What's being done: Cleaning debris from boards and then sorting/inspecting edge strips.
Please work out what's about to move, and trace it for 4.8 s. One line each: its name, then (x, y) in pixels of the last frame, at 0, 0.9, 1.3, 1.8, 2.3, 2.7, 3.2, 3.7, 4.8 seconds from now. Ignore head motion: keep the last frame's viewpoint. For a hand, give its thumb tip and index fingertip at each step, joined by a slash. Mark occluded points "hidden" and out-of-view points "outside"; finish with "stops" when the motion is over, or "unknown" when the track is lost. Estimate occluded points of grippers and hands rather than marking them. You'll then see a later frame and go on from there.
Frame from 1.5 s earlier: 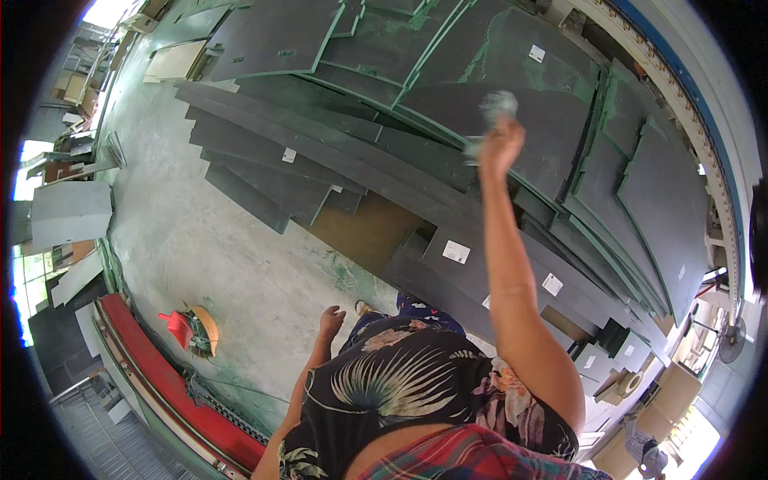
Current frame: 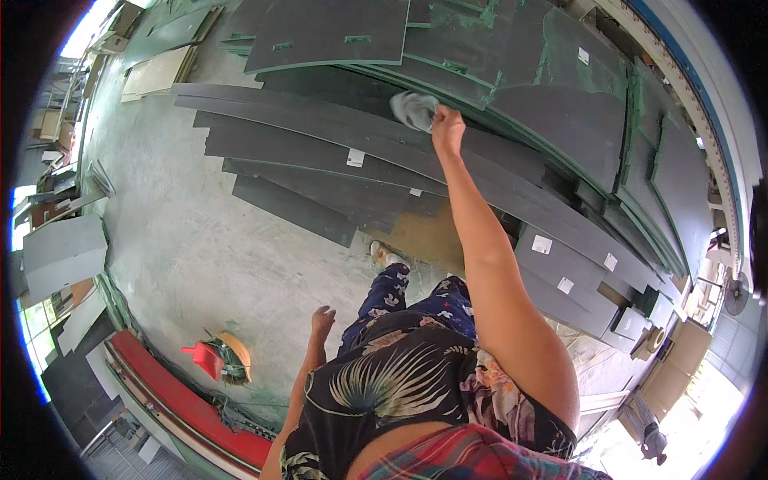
grey cleaning rag: (415, 110) (392, 96) (465, 147) (362, 126) (489, 99) (509, 76) (489, 112) (417, 110) (282, 113)
left hand: (334, 311)/(328, 306) (321, 314)/(316, 311) (319, 292)/(315, 287) (332, 315)/(328, 312) (344, 300)/(338, 296) (344, 299)/(337, 294) (343, 306)/(340, 304) (313, 316)/(310, 314) (264, 315)/(264, 310)
right hand: (440, 117)/(437, 107) (407, 95)/(413, 97) (497, 135)/(506, 137) (365, 141)/(363, 124) (505, 108)/(515, 96) (523, 86)/(528, 72) (490, 121)/(499, 115) (415, 117)/(422, 108) (298, 120)/(301, 117)

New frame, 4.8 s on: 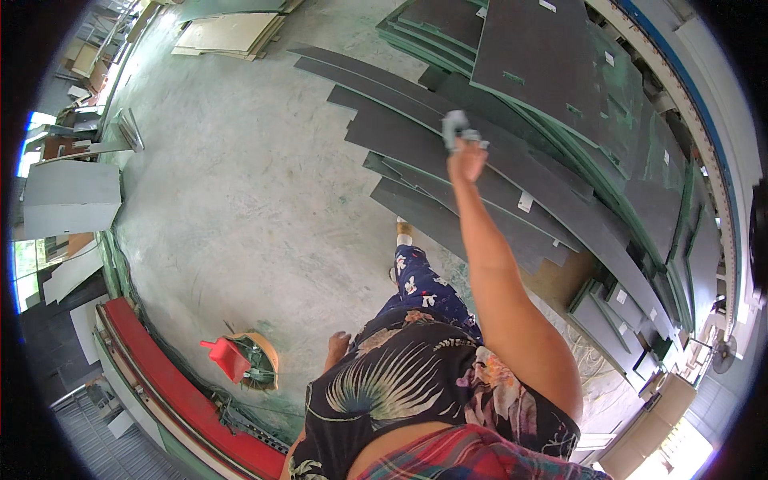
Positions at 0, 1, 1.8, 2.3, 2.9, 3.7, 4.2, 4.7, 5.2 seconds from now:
grey cleaning rag: (457, 130) (459, 96) (476, 96) (484, 46) (352, 67) (468, 123) (423, 116) (410, 150) (356, 120)
left hand: (353, 329)/(351, 323) (324, 267)/(318, 264) (321, 254)/(316, 251) (326, 248)/(321, 246) (322, 248)/(317, 246) (315, 253)/(310, 250) (317, 264)/(312, 261) (296, 255)/(293, 252) (271, 287)/(273, 284)
right hand: (477, 146)/(476, 142) (462, 106)/(459, 97) (433, 86)/(432, 81) (511, 61)/(517, 44) (388, 63)/(382, 46) (454, 125)/(456, 119) (442, 128)/(449, 108) (420, 166)/(424, 156) (367, 128)/(380, 121)

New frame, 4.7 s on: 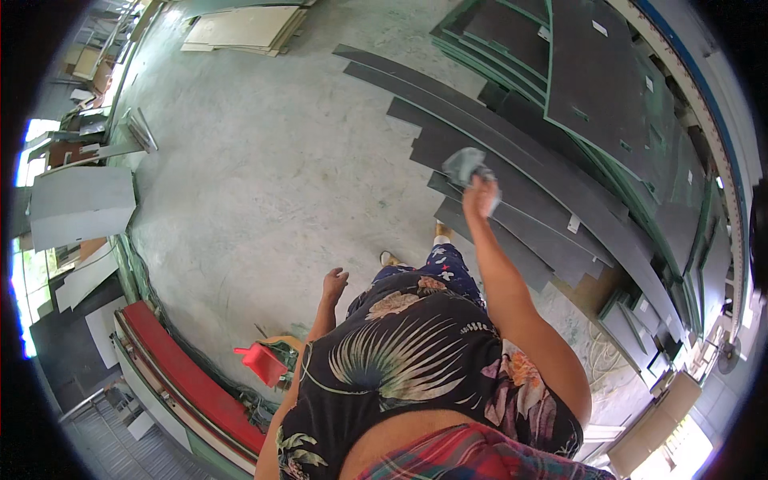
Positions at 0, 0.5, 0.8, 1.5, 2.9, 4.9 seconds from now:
grey cleaning rag: (467, 169) (418, 140) (513, 151) (334, 95) (447, 237) (548, 148)
left hand: (349, 272)/(343, 267) (319, 302)/(320, 299) (310, 278)/(309, 274) (283, 227)/(283, 227) (274, 218)/(275, 225) (296, 239)/(296, 245)
right hand: (476, 185)/(480, 175) (431, 150)/(443, 142) (525, 156)/(539, 154) (343, 87)/(346, 84) (442, 156)/(450, 153) (559, 153)/(564, 158)

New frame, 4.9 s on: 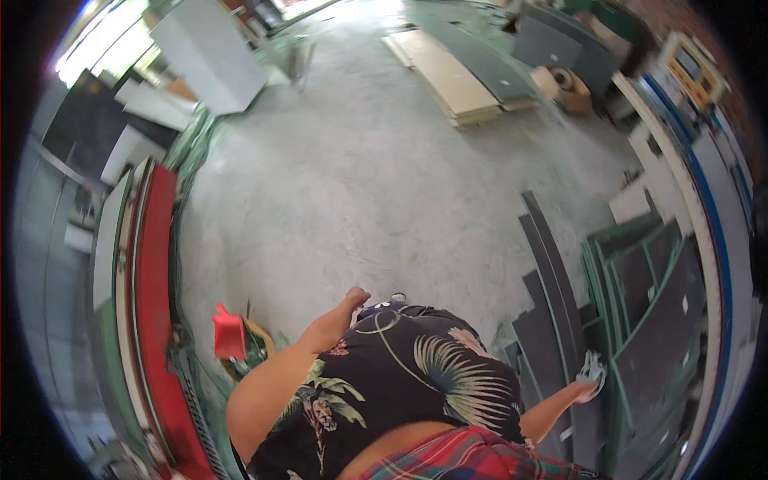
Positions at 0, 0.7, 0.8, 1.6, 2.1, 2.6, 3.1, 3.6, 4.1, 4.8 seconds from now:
left hand: (369, 296)/(364, 299) (369, 314)/(365, 320) (364, 321)/(360, 327) (384, 297)/(380, 297) (376, 296)/(372, 296) (368, 317)/(367, 313) (389, 281)/(392, 279) (392, 277)/(397, 276) (421, 319)/(427, 313) (485, 386)/(481, 383)
right hand: (597, 380)/(595, 385) (545, 339)/(556, 338) (544, 338)/(555, 336) (552, 378)/(562, 379) (586, 381)/(591, 385) (557, 369)/(563, 366) (502, 422)/(506, 423) (443, 439)/(446, 437) (476, 471)/(476, 468) outside

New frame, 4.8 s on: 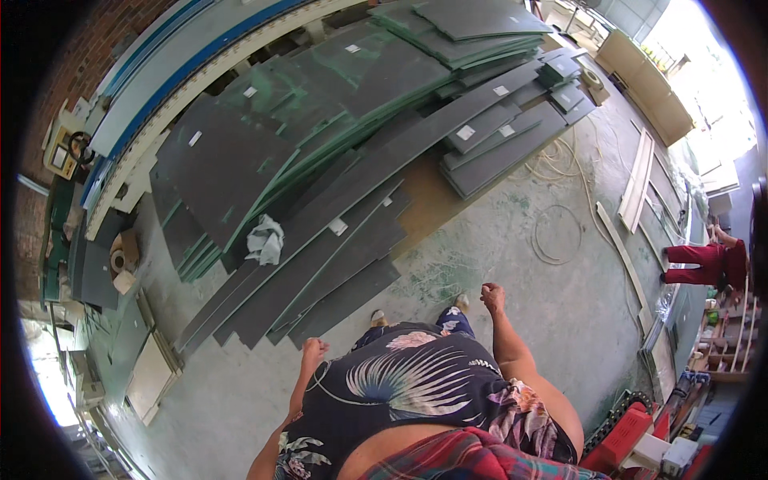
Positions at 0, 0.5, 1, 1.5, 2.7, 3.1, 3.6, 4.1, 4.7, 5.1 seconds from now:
flat metal scraper blades: hidden (594, 99) (594, 99) (594, 99) (594, 99) (592, 98) (597, 87) (585, 67) (583, 124) (581, 202)
left hand: (321, 340)/(322, 342) (406, 324)/(401, 324) (447, 261)/(440, 262) (459, 231)/(455, 233) unknown
right hand: (483, 287)/(481, 285) (546, 246)/(543, 246) (566, 200)/(562, 201) (579, 176)/(576, 178) (586, 110)/(586, 111) (584, 108)/(584, 109) (593, 97)/(592, 95) (583, 82)/(582, 81) (569, 128)/(568, 129) (559, 206)/(547, 212)

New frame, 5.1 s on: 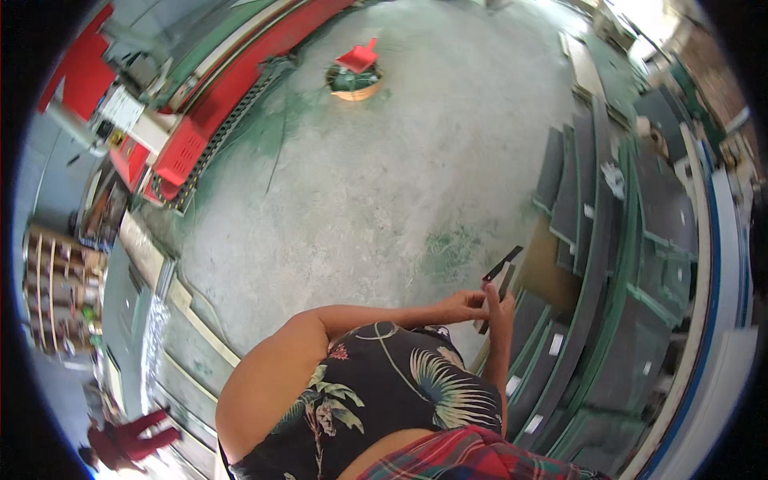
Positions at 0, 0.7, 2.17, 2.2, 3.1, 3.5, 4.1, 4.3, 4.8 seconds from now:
flat metal scraper blades: (499, 278) (488, 147) (503, 59) (501, 55) (536, 54) (531, 17) (551, 23) (557, 25) (543, 2)
left hand: (487, 312)/(493, 306) (496, 196)/(487, 192) (388, 115)/(383, 116) (387, 114)/(382, 114) (443, 36)/(439, 38) (445, 27)/(444, 29) (476, 9)/(475, 9) (478, 13)/(476, 13) (492, 8)/(492, 10)
right hand: (490, 287)/(490, 280) (482, 162)/(480, 168) (499, 76)/(501, 83) (497, 70)/(500, 77) (531, 63)/(531, 68) (529, 27)/(530, 31) (545, 38)/(546, 42) (554, 32)/(554, 35) (543, 9)/(544, 12)

